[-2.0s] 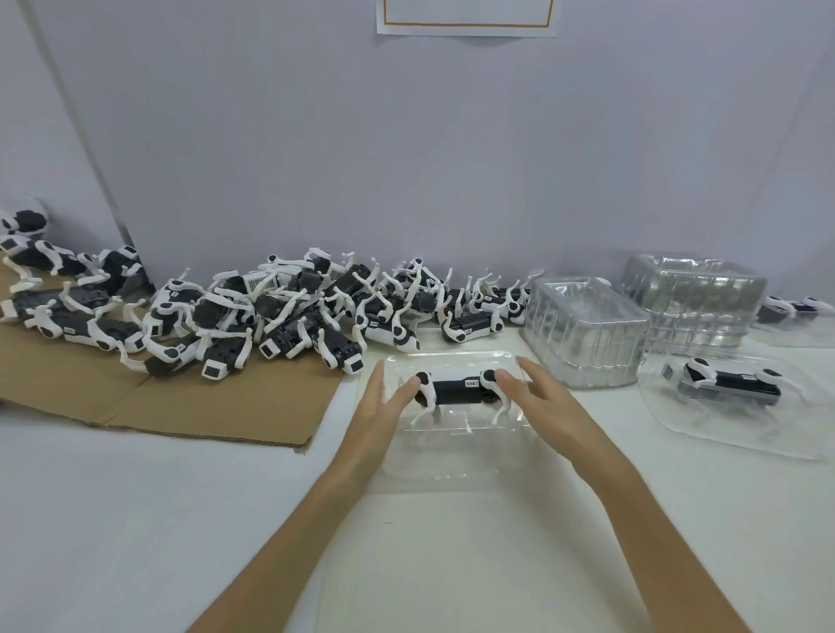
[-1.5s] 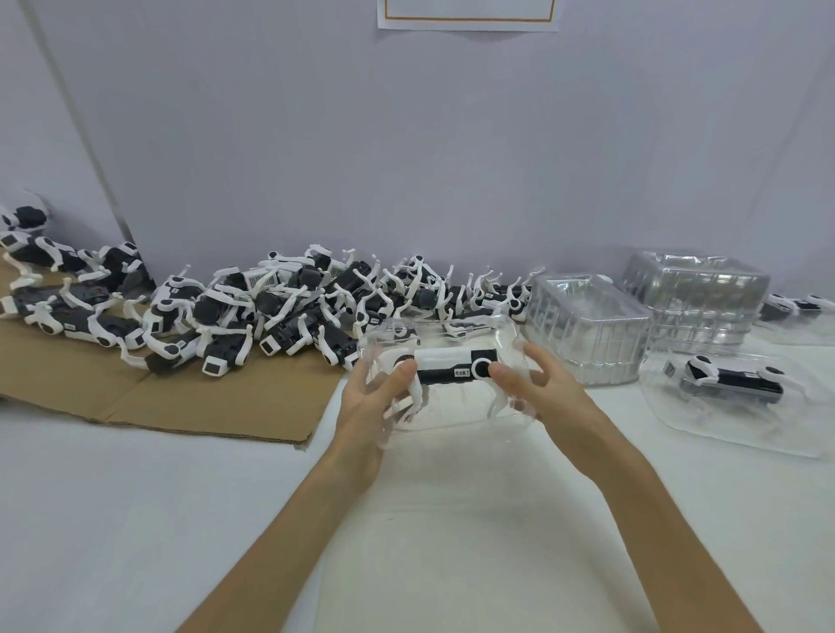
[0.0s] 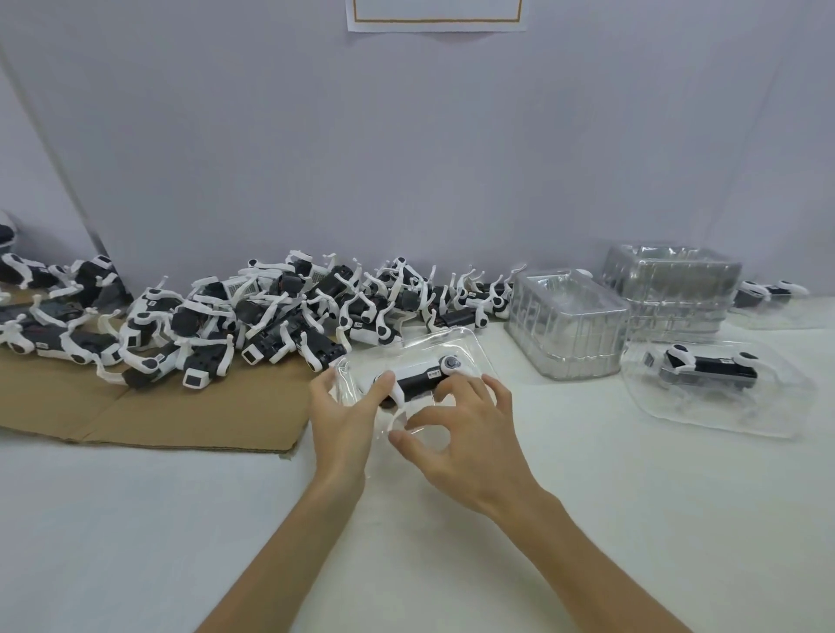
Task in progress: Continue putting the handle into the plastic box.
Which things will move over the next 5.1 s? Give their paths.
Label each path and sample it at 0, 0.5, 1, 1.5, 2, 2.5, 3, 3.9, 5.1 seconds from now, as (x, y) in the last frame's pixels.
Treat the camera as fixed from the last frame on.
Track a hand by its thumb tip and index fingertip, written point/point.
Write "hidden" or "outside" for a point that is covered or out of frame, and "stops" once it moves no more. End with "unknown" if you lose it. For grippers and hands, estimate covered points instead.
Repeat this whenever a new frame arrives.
black and white robot dog toy: (424, 380) (536, 398) (590, 385) (760, 377) (772, 378) stops
clear plastic tray: (420, 385) (534, 417) (597, 415) (772, 404) stops
black and white robot dog toy: (705, 365) (705, 365) (705, 365) (825, 359) hidden hidden hidden hidden hidden
clear plastic tray: (715, 389) (715, 389) (715, 389) (828, 383) hidden hidden hidden hidden hidden
clear plastic tray: hidden hidden hidden hidden hidden (561, 306) (475, 289) (436, 363) (410, 348)
nested clear plastic trays: (570, 303) (570, 303) (570, 303) (570, 303) (570, 303) (566, 306) (479, 294) (441, 364) (496, 334)
clear plastic tray: hidden hidden hidden hidden hidden hidden (475, 289) (436, 363) (414, 348)
clear plastic tray: hidden hidden hidden hidden hidden hidden (475, 289) (436, 363) (414, 348)
left hand: (388, 371)/(342, 361) (379, 379)/(404, 379) (371, 394)/(387, 390) (374, 395)/(391, 394) (383, 400)/(400, 396) (386, 400)/(402, 396) (416, 378)/(436, 382) (434, 387)/(456, 381) (388, 371)/(407, 370)
right hand: (390, 427)/(399, 426) (454, 412)/(435, 391) (474, 378)/(500, 359) (653, 370)/(654, 357) (555, 322)/(550, 299) (554, 327)/(568, 322) (478, 337)/(496, 307) (447, 395)/(455, 380) (504, 348)/(511, 332)

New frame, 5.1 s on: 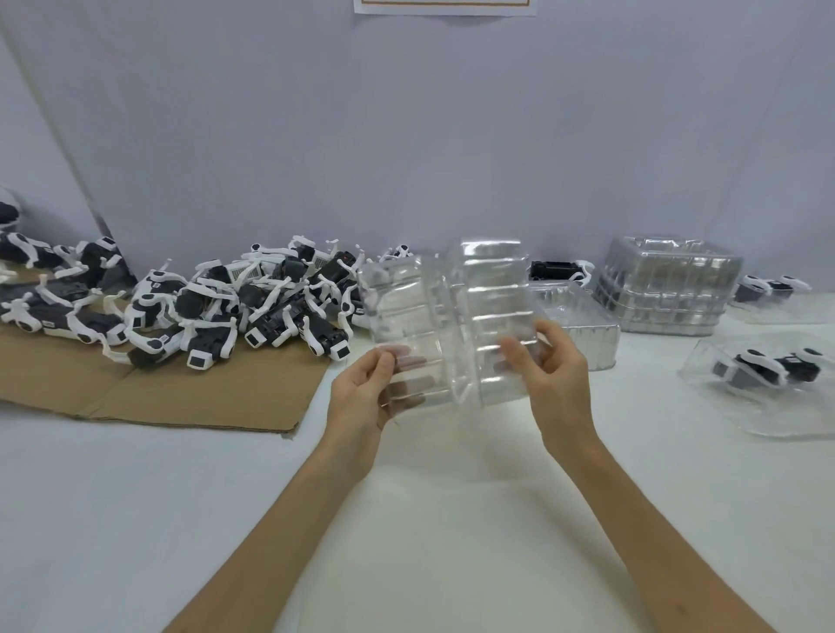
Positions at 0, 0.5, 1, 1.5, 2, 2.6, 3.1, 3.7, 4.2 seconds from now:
clear plastic tray: (411, 333) (412, 332) (437, 344) (435, 346) (429, 348) (440, 337) (420, 340) (426, 355) (428, 352)
nested clear plastic trays: (496, 320) (591, 255) (567, 303) (574, 308) stops
clear plastic tray: (415, 333) (412, 333) (435, 344) (434, 346) (432, 348) (445, 337) (498, 285) (576, 274) (577, 286)
clear plastic tray: (415, 333) (412, 333) (435, 344) (434, 346) (432, 348) (445, 337) (498, 285) (576, 277) (577, 289)
left hand: (389, 355)/(407, 355) (379, 353)/(394, 353) (404, 364)/(422, 359) (430, 371)/(449, 368) (429, 378)/(434, 380) (427, 363)/(445, 365) (376, 356)/(389, 362) (372, 377)/(374, 380) (374, 378)/(376, 384)
right hand: (503, 335)/(511, 320) (572, 263)/(571, 230) (537, 291)/(535, 283) (446, 373)/(457, 364) (433, 384)/(448, 366) (453, 363)/(466, 344) (508, 319)/(520, 306) (547, 267)/(563, 269) (464, 332)/(476, 308)

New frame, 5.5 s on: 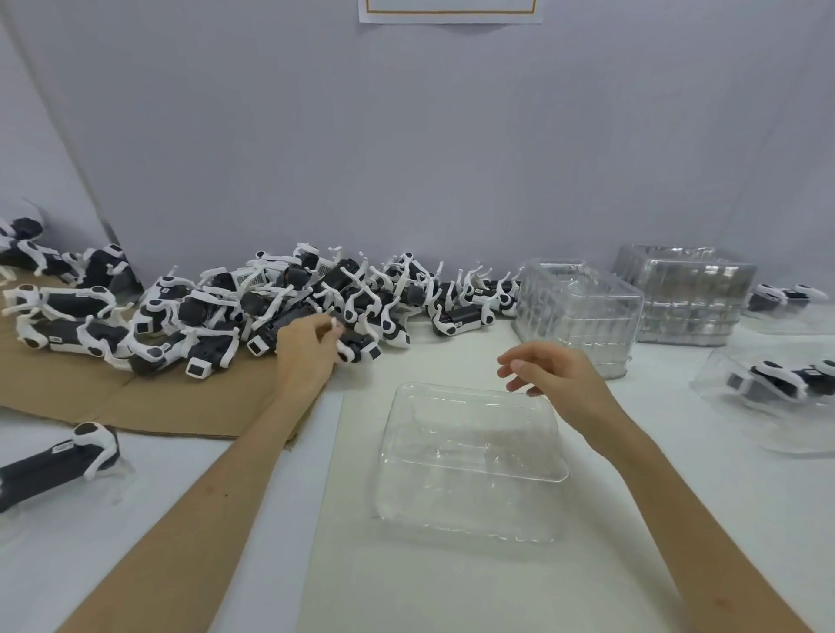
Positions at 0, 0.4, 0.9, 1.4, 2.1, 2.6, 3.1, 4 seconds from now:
black and white robot dog toy: (346, 342) (515, 321) (518, 326) (468, 409) (466, 417) (433, 367) (438, 372) (428, 382)
clear plastic tray: (472, 459) (472, 459) (472, 459) (468, 453) (464, 445) (433, 382) (436, 382) (428, 394)
left hand: (334, 328)/(340, 337) (485, 305)/(486, 307) (411, 408)/(420, 372) (412, 400)/(420, 373) (427, 392)/(419, 374) (419, 379)/(370, 343) (426, 393)/(360, 328) (438, 401)/(371, 336)
right hand: (512, 365)/(500, 364) (490, 356)/(514, 311) (528, 339)/(521, 312) (477, 403)/(460, 382) (507, 365)/(509, 357) (480, 376)/(485, 330) (488, 365)/(507, 333) (453, 453)/(416, 413)

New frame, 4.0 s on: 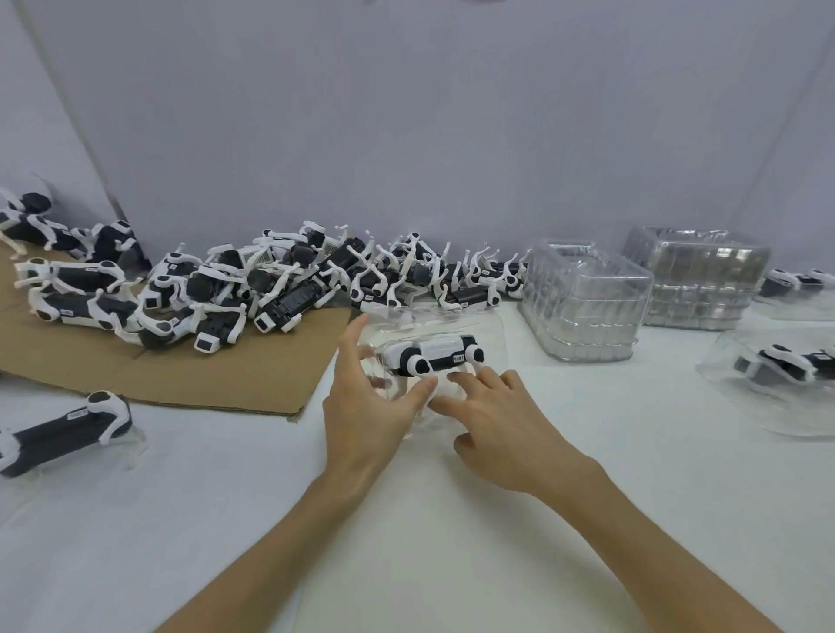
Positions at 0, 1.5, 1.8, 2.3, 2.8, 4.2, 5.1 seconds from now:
black and white robot dog toy: (433, 356) (558, 381) (621, 376) (821, 362) (810, 364) stops
clear plastic tray: (433, 369) (565, 405) (628, 403) (821, 390) (798, 384) stops
clear plastic tray: (588, 274) (588, 274) (588, 274) (588, 274) (585, 277) (436, 332) (440, 325)
clear plastic tray: (588, 278) (588, 278) (588, 278) (588, 278) (584, 281) (438, 332) (446, 326)
left hand: (443, 376)/(377, 310) (367, 353)/(387, 346) (354, 354)/(372, 348) (361, 362)/(378, 354) (370, 375)/(397, 372) (429, 373)/(447, 364) (433, 362)/(444, 361)
right hand: (457, 428)/(421, 389) (402, 374)/(424, 313) (504, 351)/(526, 331) (709, 354)/(704, 350) (542, 284)/(569, 253) (434, 382)/(445, 372) (447, 375)/(455, 363)

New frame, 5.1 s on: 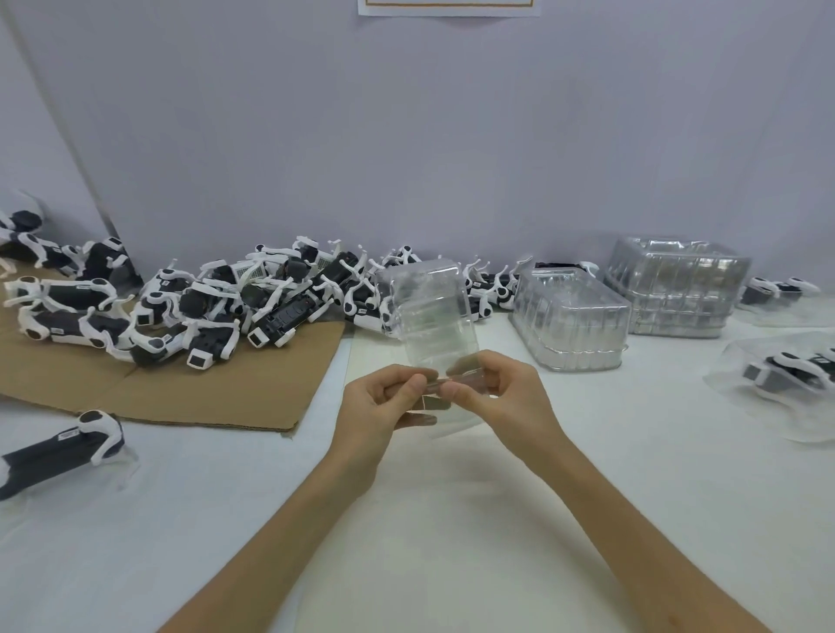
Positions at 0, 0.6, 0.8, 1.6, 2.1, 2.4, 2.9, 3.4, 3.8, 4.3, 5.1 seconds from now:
clear plastic tray: (433, 339) (427, 360) (428, 359) (410, 343) (462, 408) (459, 444) (442, 441) stops
clear plastic tray: (438, 339) (586, 234) (573, 235) (574, 288) stops
black and white robot dog toy: (461, 309) (461, 309) (461, 309) (461, 309) (461, 309) (461, 309) (456, 309) (447, 306) (406, 320) (424, 341) (442, 400)
left hand: (427, 375)/(437, 374) (359, 349)/(374, 370) (360, 349)/(376, 377) (351, 354)/(360, 371) (355, 341)/(362, 339) (405, 407)/(411, 375) (386, 405)/(396, 375) (396, 397)/(398, 372) (402, 361)/(376, 300) (373, 338)/(394, 347) (398, 368)/(411, 381)
right hand: (440, 388)/(449, 376) (591, 277)/(629, 251) (583, 240)/(594, 206) (438, 386)/(447, 353) (502, 375)/(483, 355) (489, 401)/(468, 379) (439, 337)/(454, 291) (445, 274)/(451, 299) (466, 281)/(423, 293) (443, 353)/(466, 300) (460, 385)/(457, 377)

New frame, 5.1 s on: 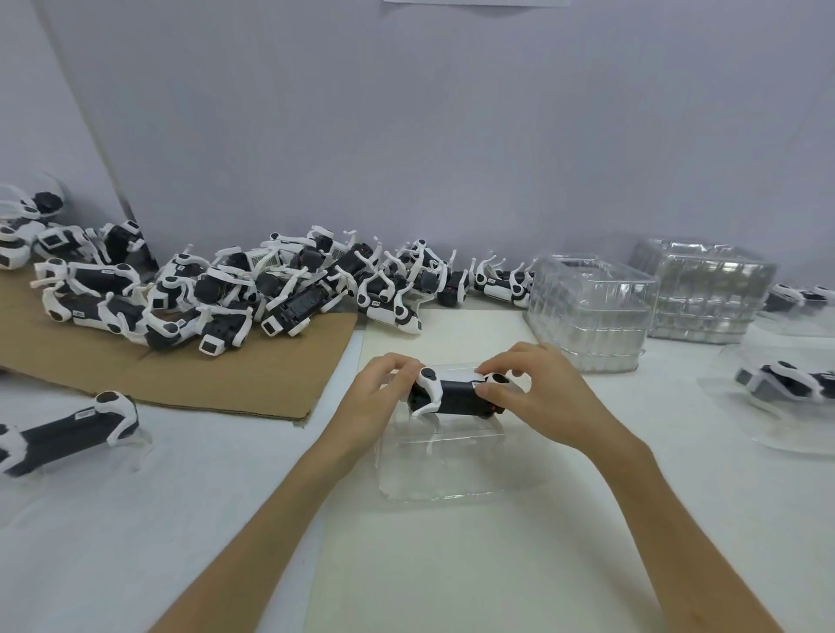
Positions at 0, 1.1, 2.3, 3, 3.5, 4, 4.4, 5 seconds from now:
clear plastic tray: (463, 437) (459, 436) (448, 406) (446, 359) (431, 356) (446, 363) (432, 360) (468, 400)
black and white robot dog toy: (459, 395) (460, 398) (448, 385) (448, 353) (431, 348) (446, 356) (435, 355) (464, 382)
left hand: (414, 361)/(426, 376) (417, 369)/(413, 363) (377, 346)/(379, 336) (432, 382)/(392, 348) (422, 375)/(371, 341) (437, 384)/(377, 332) (418, 368)/(365, 334) (396, 365)/(394, 346)
right hand: (476, 382)/(473, 374) (480, 385)/(462, 371) (498, 353)/(485, 368) (489, 351)/(510, 323) (463, 412)/(423, 374) (447, 417)/(424, 386) (449, 405)/(427, 367) (425, 399)/(412, 375)

